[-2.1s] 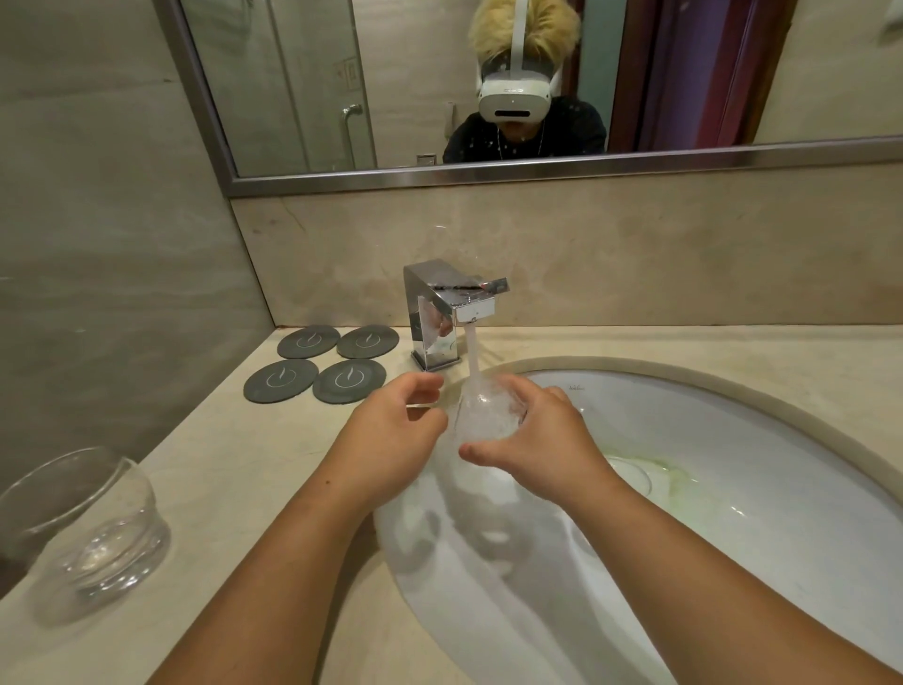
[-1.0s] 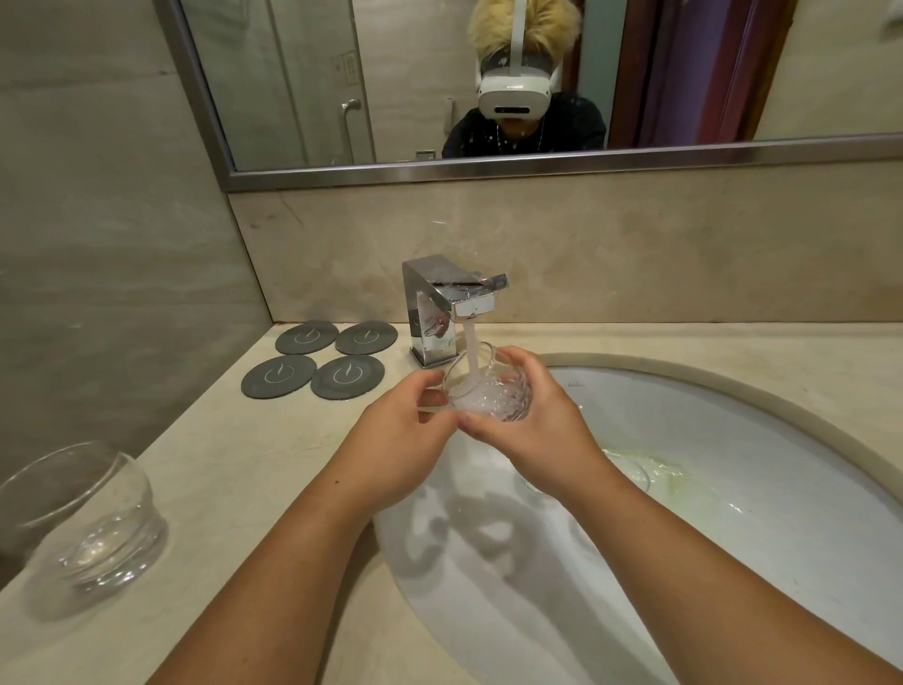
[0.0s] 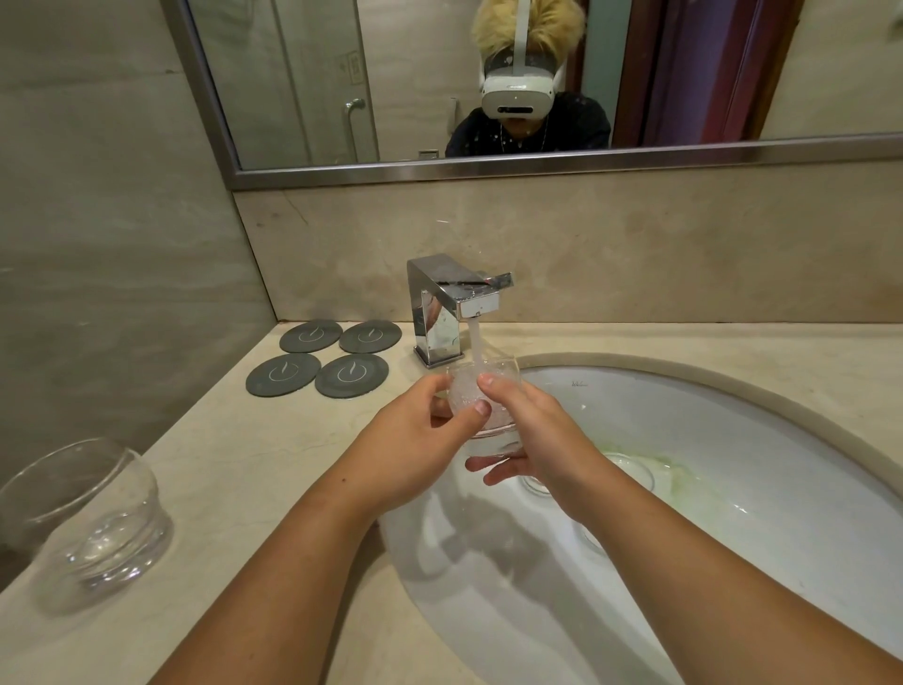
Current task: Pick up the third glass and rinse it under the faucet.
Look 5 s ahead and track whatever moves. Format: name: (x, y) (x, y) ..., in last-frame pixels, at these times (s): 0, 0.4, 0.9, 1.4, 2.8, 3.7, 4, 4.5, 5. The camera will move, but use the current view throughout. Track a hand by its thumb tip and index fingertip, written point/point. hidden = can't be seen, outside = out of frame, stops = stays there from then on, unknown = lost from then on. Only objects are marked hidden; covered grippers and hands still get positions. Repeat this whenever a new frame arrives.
clear drinking glass: (484, 403) (471, 401) (470, 394) (468, 393) (461, 394) (464, 408) (459, 409) (466, 432) (487, 471)
left hand: (485, 399)/(471, 379) (482, 398)/(463, 374) (494, 434)/(453, 352) (466, 416)/(466, 362) (477, 432)/(444, 347) (480, 431)/(444, 374) (477, 430)/(437, 375) (475, 399)/(434, 386) (445, 362)/(450, 397)
right hand: (479, 377)/(462, 386) (478, 374)/(435, 397) (448, 394)/(454, 386) (480, 402)/(474, 356) (436, 406)/(465, 377) (481, 414)/(455, 432) (482, 422)/(463, 440) (481, 400)/(465, 435) (462, 460)/(488, 404)

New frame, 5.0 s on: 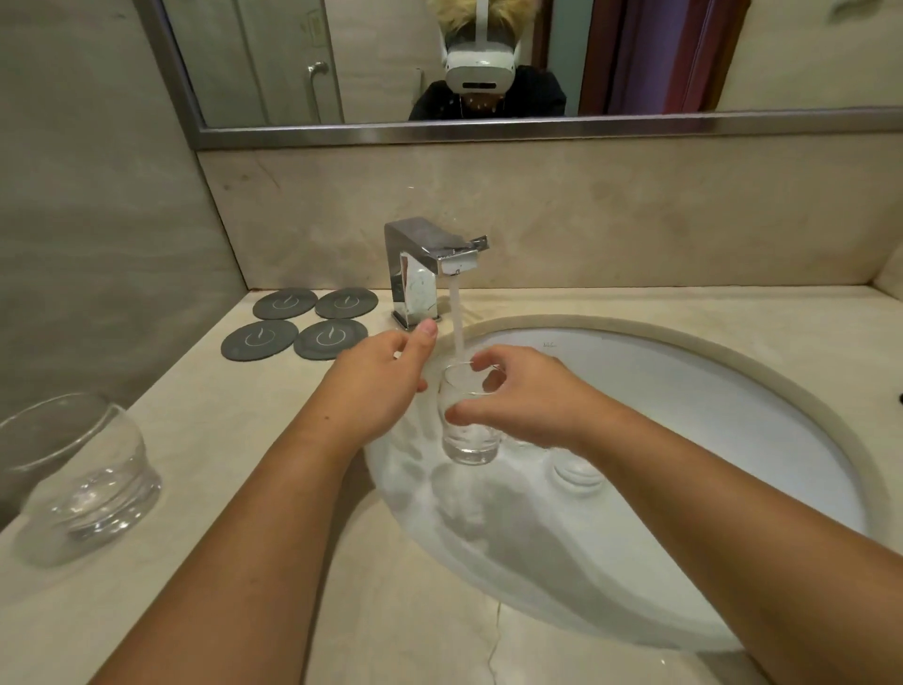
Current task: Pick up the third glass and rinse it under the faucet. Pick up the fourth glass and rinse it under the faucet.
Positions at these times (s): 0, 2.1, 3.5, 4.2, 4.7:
clear drinking glass: (471, 414) (528, 485) stops
clear drinking glass: (79, 468) (79, 468) (373, 369) (453, 362) (445, 350)
left hand: (428, 317)/(432, 353) (255, 464)/(261, 430) (374, 425)/(339, 375) (465, 385)/(430, 338) (455, 368)/(425, 327)
right hand: (445, 410)/(467, 361) outside/(61, 314) (364, 349)/(363, 359) (462, 338)/(450, 343) (473, 341)/(448, 345)

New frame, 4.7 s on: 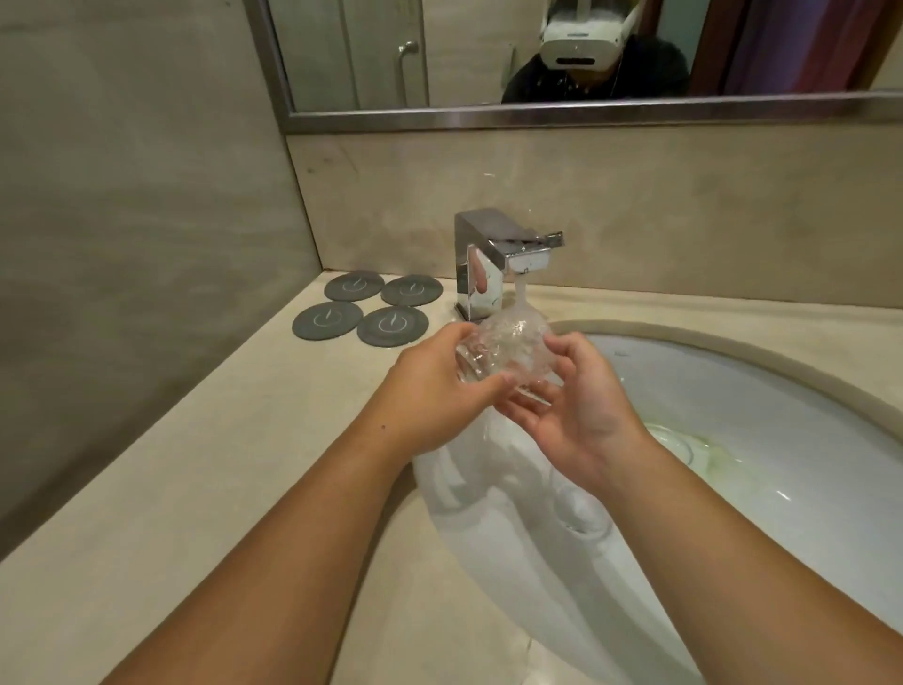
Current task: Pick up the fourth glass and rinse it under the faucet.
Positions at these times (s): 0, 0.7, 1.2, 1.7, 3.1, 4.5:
clear drinking glass: (505, 350) (512, 347) (509, 344) (508, 345) (513, 337) (505, 330)
left hand: (512, 373)/(486, 326) (522, 380)/(491, 312) (505, 353)/(492, 323) (514, 379)/(491, 299) (521, 366)/(493, 300) (495, 335)/(485, 302)
right hand: (536, 345)/(509, 346) (528, 326)/(509, 349) (537, 334)/(501, 354) (529, 323)/(499, 342) (533, 318)/(501, 337) (522, 333)/(497, 344)

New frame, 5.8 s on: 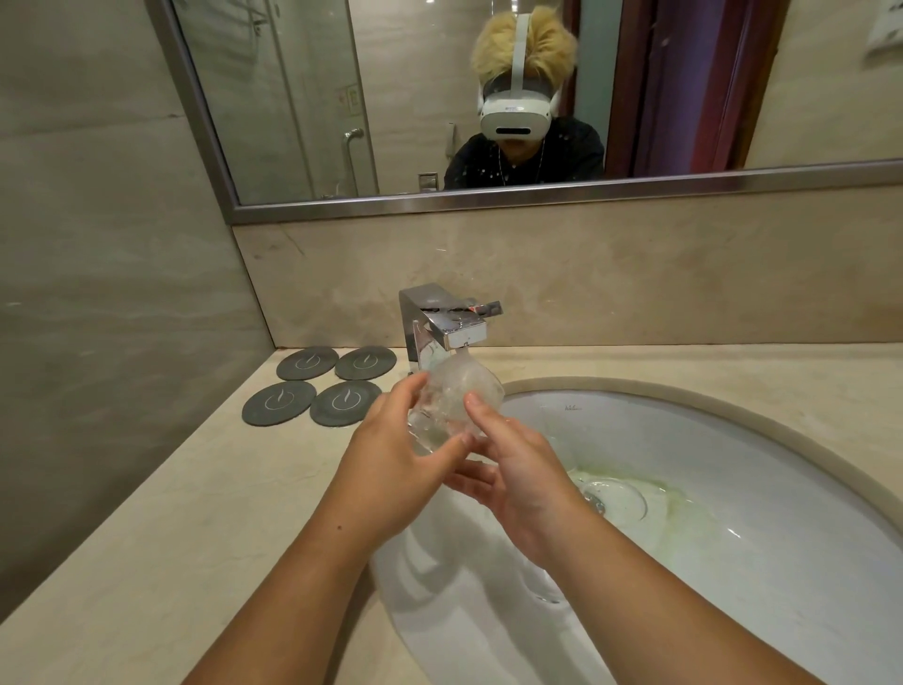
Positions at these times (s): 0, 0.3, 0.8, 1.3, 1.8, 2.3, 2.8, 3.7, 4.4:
clear drinking glass: (456, 401) (448, 398) (454, 404) (448, 404) (466, 414) (467, 417) (462, 416) (453, 413) (441, 418)
left hand: (468, 432)/(430, 371) (444, 407)/(424, 373) (465, 432)/(431, 379) (439, 401)/(429, 382) (452, 417)/(450, 408) (458, 421)/(436, 391) (453, 416)/(438, 404) (475, 447)/(441, 397) (467, 445)/(428, 381)
right hand: (461, 398)/(446, 417) (471, 395)/(452, 416) (469, 391)/(443, 419) (466, 396)/(440, 422) (478, 389)/(454, 426) (483, 385)/(463, 426) (475, 390)/(465, 417) (482, 386)/(434, 409) (464, 439)/(436, 417)

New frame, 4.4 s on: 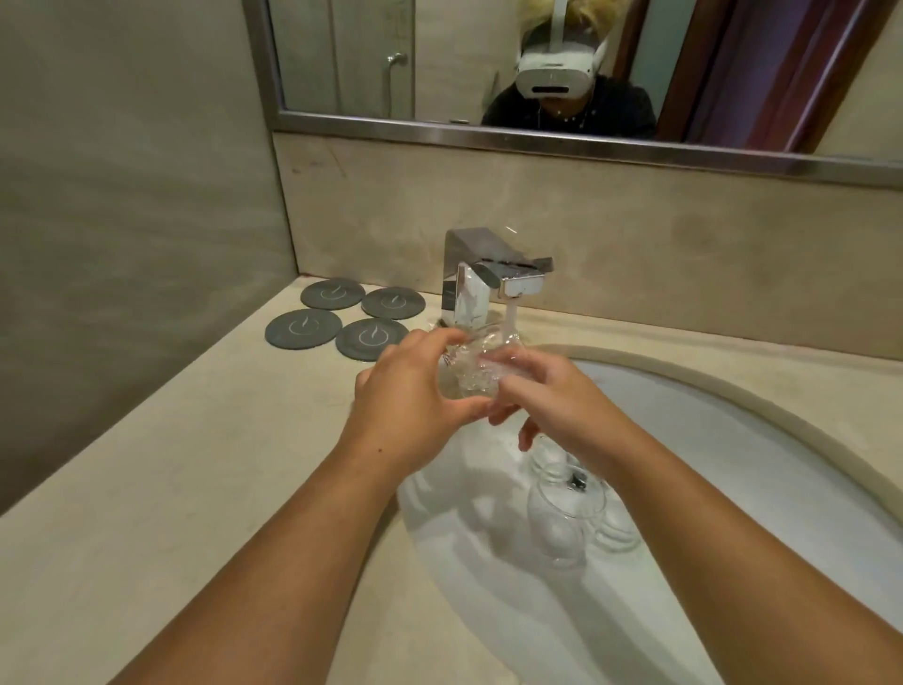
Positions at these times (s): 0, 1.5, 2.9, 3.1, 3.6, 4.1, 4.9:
clear drinking glass: (478, 367) (481, 362) (516, 372) (517, 362) (499, 367) (489, 379) (509, 387)
left hand: (502, 398)/(469, 329) (498, 372)/(454, 328) (493, 395)/(514, 366) (478, 378)/(498, 372) (463, 408)/(507, 378) (458, 419)/(491, 417) (486, 346)/(486, 338)
right hand: (500, 392)/(473, 366) (497, 345)/(459, 384) (480, 404)/(511, 322) (496, 399)/(518, 319) (482, 410)/(497, 326) (482, 424)/(479, 338) (479, 370)/(507, 328)

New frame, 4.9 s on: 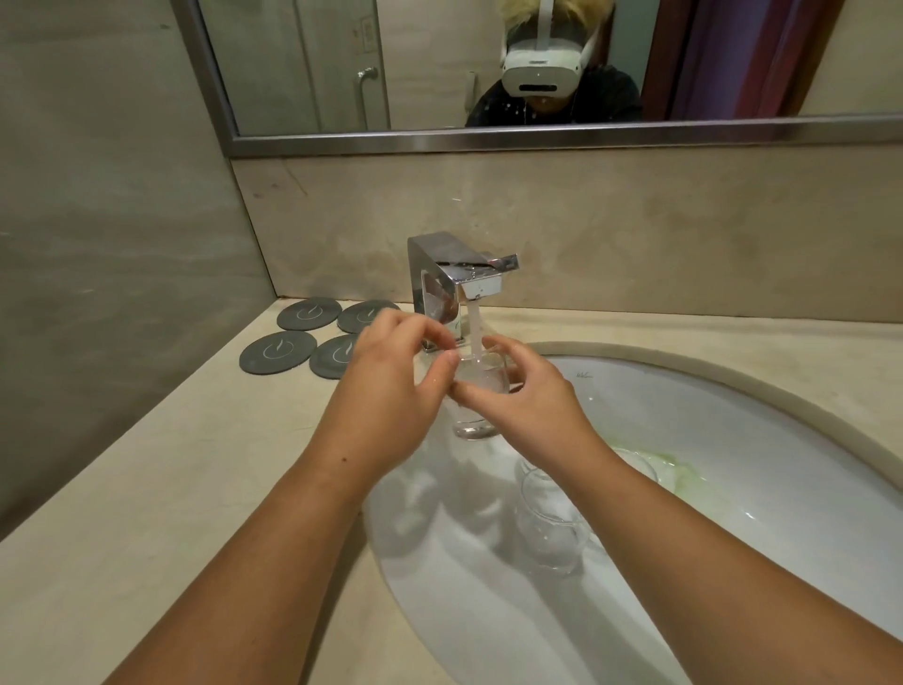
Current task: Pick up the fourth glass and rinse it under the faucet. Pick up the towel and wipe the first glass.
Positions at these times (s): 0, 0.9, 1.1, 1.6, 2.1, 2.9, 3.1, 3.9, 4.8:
clear drinking glass: (480, 393) (484, 363) (491, 361) (471, 383) (476, 432) (608, 522) (633, 571) (653, 583) (653, 583)
left hand: (451, 353)/(450, 345) (479, 381)/(455, 325) (485, 388)/(460, 331) (442, 353)/(440, 321) (426, 335)/(435, 377) (478, 367)/(491, 406) (484, 372)/(494, 411) (490, 409)/(495, 406) (506, 432)/(511, 408)
right hand: (446, 379)/(476, 332) (510, 328)/(471, 363) (518, 324)/(482, 355) (459, 347)/(457, 363) (440, 377)/(444, 467) (592, 489)/(600, 513) (606, 570)/(650, 532) (604, 381)/(608, 360) (555, 331)/(537, 284)

